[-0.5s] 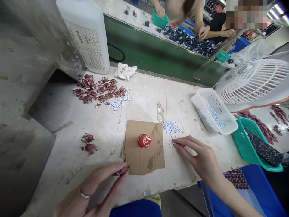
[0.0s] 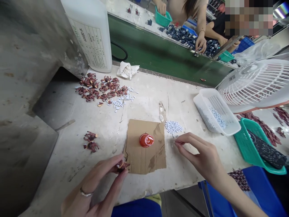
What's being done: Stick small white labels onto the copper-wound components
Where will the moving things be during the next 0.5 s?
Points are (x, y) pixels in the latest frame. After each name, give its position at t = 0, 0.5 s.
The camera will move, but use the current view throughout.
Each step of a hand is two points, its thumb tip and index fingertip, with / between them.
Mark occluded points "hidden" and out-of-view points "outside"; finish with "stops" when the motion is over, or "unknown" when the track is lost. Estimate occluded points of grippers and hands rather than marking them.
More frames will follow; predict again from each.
small white label: (174, 142) (154, 140)
left hand: (120, 174)/(117, 159) (132, 184)/(123, 165)
right hand: (178, 145)/(175, 145) (162, 143)/(155, 142)

